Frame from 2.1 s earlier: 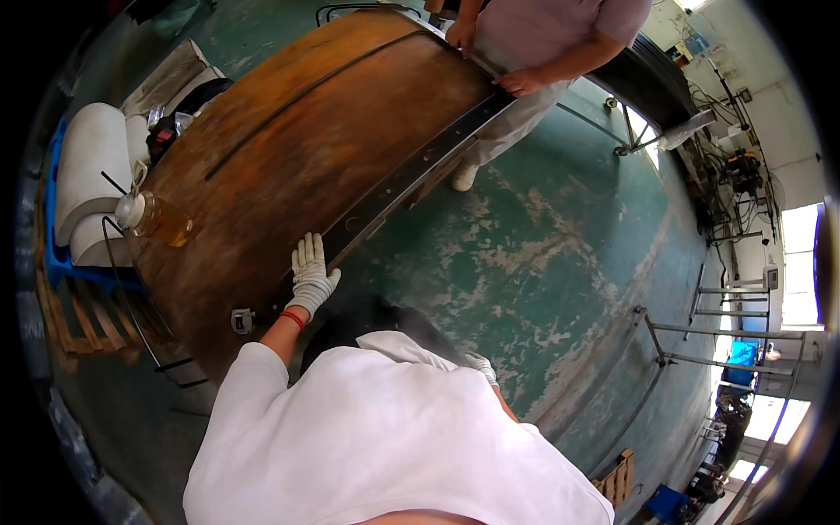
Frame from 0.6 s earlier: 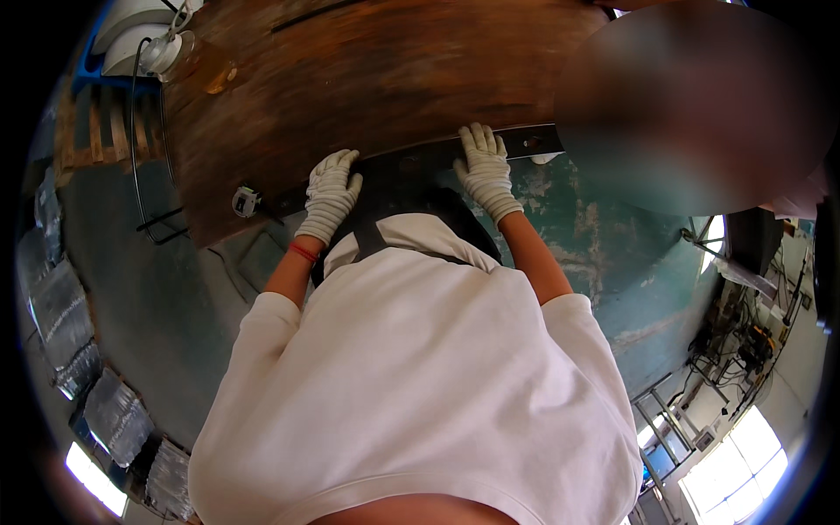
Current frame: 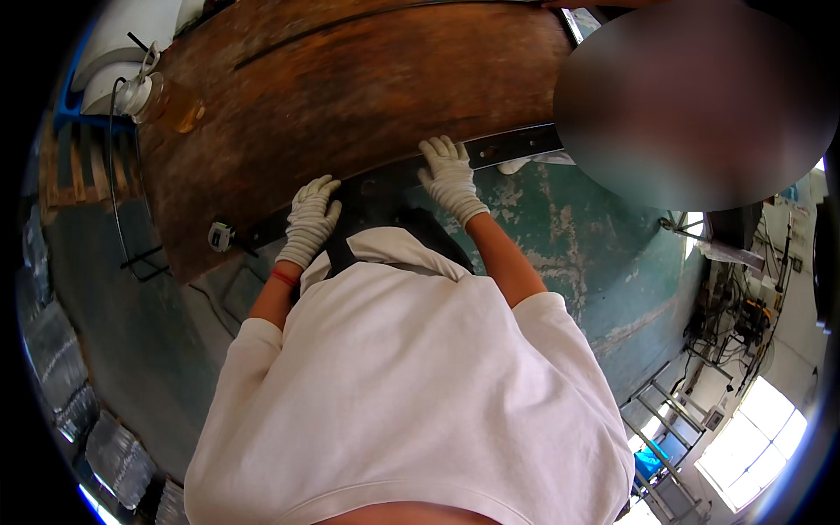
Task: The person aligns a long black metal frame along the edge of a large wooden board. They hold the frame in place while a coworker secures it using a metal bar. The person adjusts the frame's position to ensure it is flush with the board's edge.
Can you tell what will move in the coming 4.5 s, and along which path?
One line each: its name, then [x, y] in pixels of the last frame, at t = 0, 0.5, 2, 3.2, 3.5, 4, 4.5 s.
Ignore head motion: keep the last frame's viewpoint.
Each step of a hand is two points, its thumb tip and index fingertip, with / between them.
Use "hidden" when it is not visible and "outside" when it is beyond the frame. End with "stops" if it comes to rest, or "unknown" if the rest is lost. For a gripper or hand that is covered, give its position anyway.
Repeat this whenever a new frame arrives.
long thin black metal rod: [391, 161] [397, 159] [409, 156] [421, 136] [420, 132] [410, 120] [408, 119]
left hand: [336, 205]/[336, 183] [325, 207]/[323, 185] [316, 195]/[318, 181] [318, 181]/[314, 173] [315, 175]/[312, 167] [311, 166]/[307, 158] [324, 184]/[331, 160]

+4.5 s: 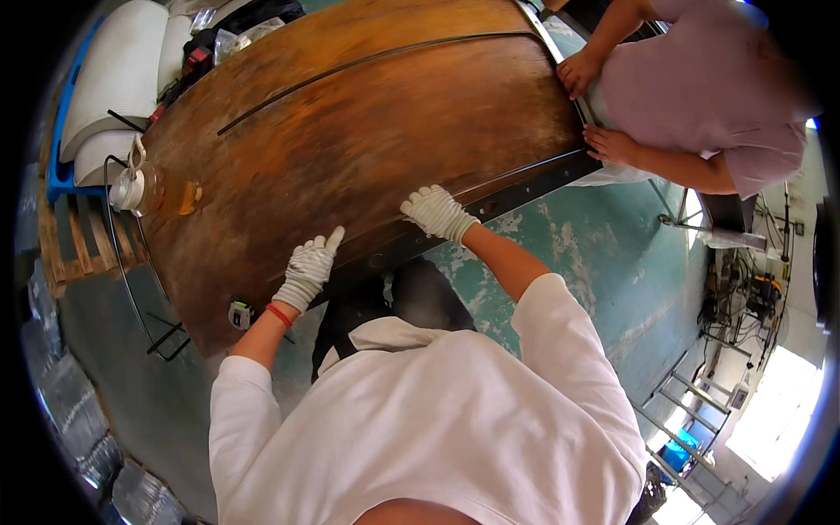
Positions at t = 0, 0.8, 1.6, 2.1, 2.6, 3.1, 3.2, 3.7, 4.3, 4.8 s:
long thin black metal rod: [409, 214] [415, 182] [403, 188] [408, 229] [419, 231] [421, 235] [415, 237] [400, 249] [414, 244] [416, 244]
left hand: [333, 254]/[336, 229] [334, 217]/[330, 181] [334, 224]/[331, 188] [344, 257]/[340, 238] [339, 269]/[342, 250] [331, 269]/[337, 254] [330, 264]/[334, 253] [314, 253]/[320, 244] [322, 259]/[330, 250] [323, 266]/[330, 257]
right hand: [412, 217]/[410, 210] [395, 186]/[400, 170] [393, 200]/[395, 166] [456, 215]/[456, 193] [459, 201]/[458, 192] [459, 215]/[464, 190] [454, 221]/[462, 192] [477, 243]/[481, 226] [490, 286]/[488, 282] [486, 292]/[485, 289]

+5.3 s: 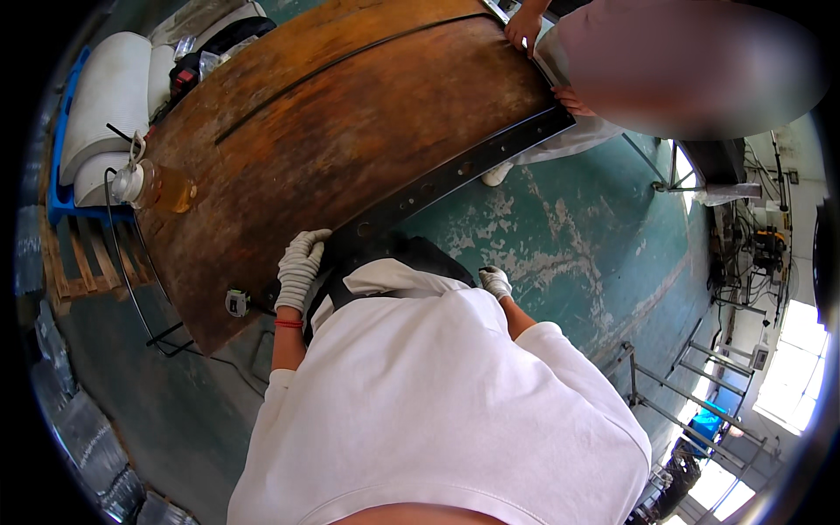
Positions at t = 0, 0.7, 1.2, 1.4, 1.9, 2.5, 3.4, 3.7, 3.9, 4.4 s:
long thin black metal rod: [396, 192] [392, 193] [367, 207] [346, 220] [346, 220] [346, 220] [346, 220] [346, 220] [346, 220] [398, 186]
left hand: [320, 245]/[327, 235] [323, 248]/[328, 235] [303, 247]/[307, 233] [280, 255]/[288, 238] [262, 273]/[265, 260] [312, 297]/[289, 271] [303, 281]/[293, 266] [304, 280]/[294, 266] [302, 275]/[293, 260] [362, 248]/[361, 208]
right hand: [481, 271]/[480, 269] [481, 233]/[480, 231] [469, 222]/[466, 217] [475, 225]/[472, 221] [470, 232]/[467, 228] [489, 259]/[487, 257] [483, 257]/[481, 255] [482, 261]/[480, 258] [485, 247]/[484, 243] [520, 161]/[519, 122]

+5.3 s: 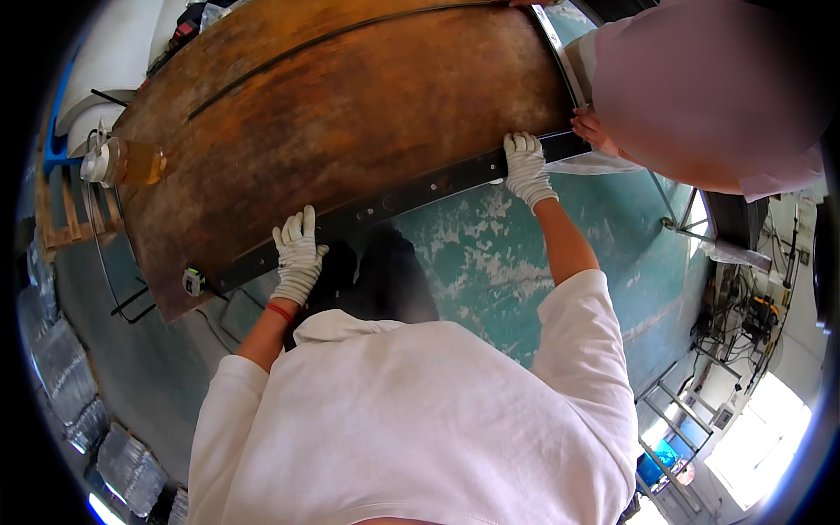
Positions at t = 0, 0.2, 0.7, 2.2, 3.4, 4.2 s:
long thin black metal rod: [391, 189] [391, 189] [385, 190] [318, 224] [324, 221] [316, 220]
left hand: [323, 250]/[309, 208] [323, 251]/[309, 207] [324, 250]/[310, 206] [278, 257]/[268, 230] [268, 252]/[265, 232] [266, 216]/[262, 195]
right hand: [509, 158]/[508, 134] [502, 166]/[509, 134] [501, 168]/[509, 132] [458, 202]/[460, 163] [360, 237]/[348, 200] [346, 221]/[345, 191]

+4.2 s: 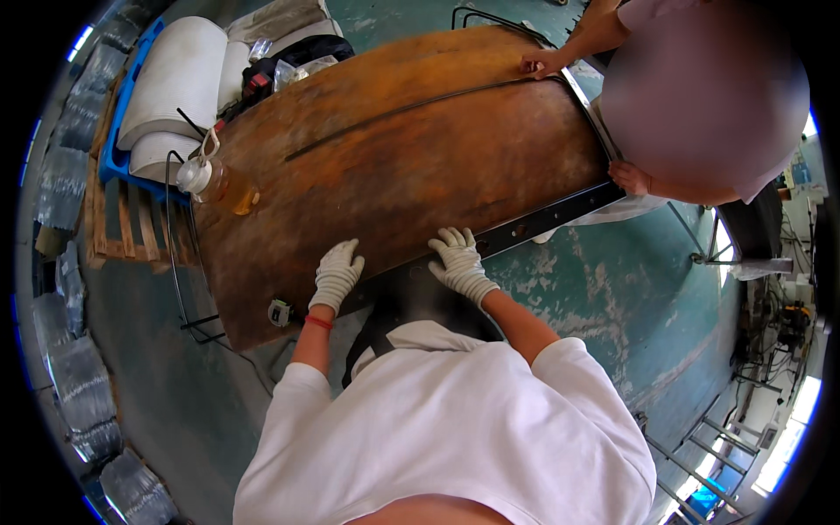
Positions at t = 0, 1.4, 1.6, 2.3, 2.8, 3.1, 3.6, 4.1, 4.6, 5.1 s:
long thin black metal rod: [430, 253] [458, 251] [460, 247] [456, 250] [461, 245] [460, 250] [466, 244] [458, 248] [446, 230] [451, 253]
left hand: [361, 258]/[355, 240] [372, 115]/[368, 100] [375, 114]/[370, 98] [374, 113]/[369, 98] [377, 131]/[364, 114] [431, 113]/[422, 91] [424, 102]/[417, 85] [397, 132]/[389, 112] [347, 297]/[339, 274] [401, 277]/[407, 256]
right hand: [436, 265]/[435, 239] [438, 239]/[444, 208] [439, 240]/[445, 209] [440, 240]/[445, 209] [438, 232]/[444, 204] [435, 238]/[441, 206] [433, 239]/[440, 209] [434, 233]/[439, 204] [438, 240]/[443, 212] [458, 251]/[454, 239]

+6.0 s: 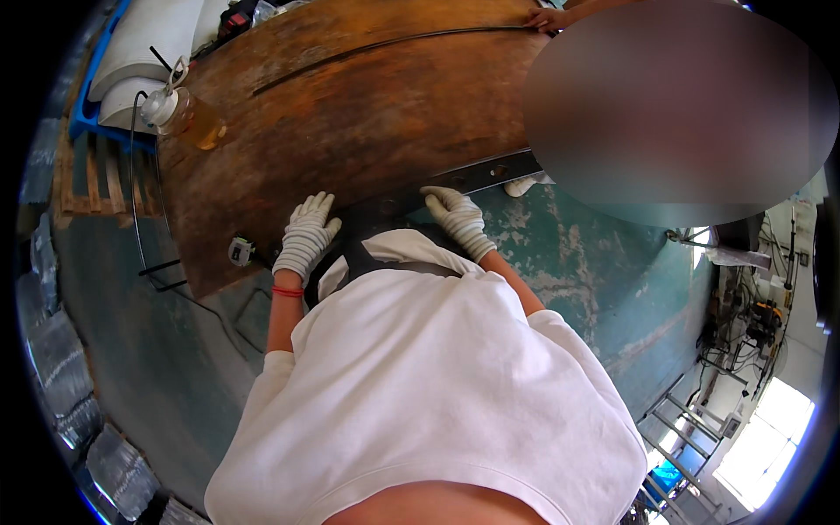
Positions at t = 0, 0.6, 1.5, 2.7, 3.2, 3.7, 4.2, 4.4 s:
long thin black metal rod: [400, 189] [377, 195] [391, 188] [411, 182] [415, 182] [389, 189] stops
left hand: [335, 223]/[328, 195] [338, 220]/[335, 204] [338, 212]/[332, 208] [330, 217]/[329, 204] [331, 219]/[329, 205] [334, 218]/[332, 204] [284, 218]/[279, 205] [278, 224]/[273, 211]
right hand: [429, 199]/[427, 191] [427, 206]/[423, 199] [422, 214]/[428, 173] [424, 211]/[421, 204] [422, 208]/[419, 202] [423, 209]/[421, 202] [449, 221]/[438, 208] [463, 228]/[451, 214]

